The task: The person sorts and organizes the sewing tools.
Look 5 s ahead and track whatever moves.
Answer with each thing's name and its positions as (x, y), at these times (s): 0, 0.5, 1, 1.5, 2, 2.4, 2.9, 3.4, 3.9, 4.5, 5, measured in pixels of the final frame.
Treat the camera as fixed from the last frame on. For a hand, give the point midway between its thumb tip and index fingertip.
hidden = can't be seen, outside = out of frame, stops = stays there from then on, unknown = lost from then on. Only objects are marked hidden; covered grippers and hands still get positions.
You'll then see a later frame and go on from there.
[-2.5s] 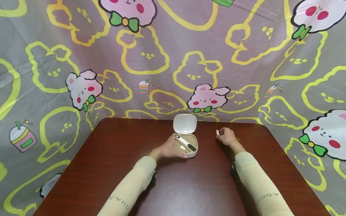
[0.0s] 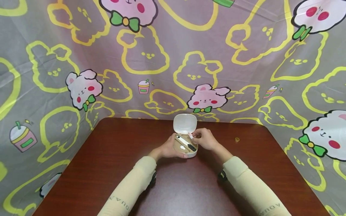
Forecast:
right hand: (192, 139) (188, 138) (188, 138) (189, 140) (190, 141) (194, 141) (201, 144) (213, 141) (225, 137) (234, 139) (236, 137)

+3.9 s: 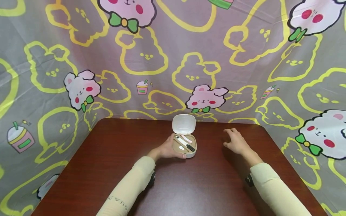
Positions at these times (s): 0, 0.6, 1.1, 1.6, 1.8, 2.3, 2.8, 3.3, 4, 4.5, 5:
gold thimble ring: (235, 139) (235, 139) (233, 139) (229, 141) (227, 141) (222, 142) (213, 139) (204, 137) (193, 136) (191, 137) (191, 138)
right hand: (223, 137) (232, 139) (234, 137) (229, 139) (227, 142) (222, 142) (212, 138) (203, 138) (193, 137) (190, 139) (194, 131)

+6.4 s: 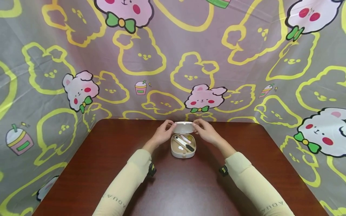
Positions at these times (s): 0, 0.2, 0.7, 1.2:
left hand: (175, 124) (176, 127) (180, 140) unknown
right hand: (192, 124) (193, 128) (191, 139) unknown

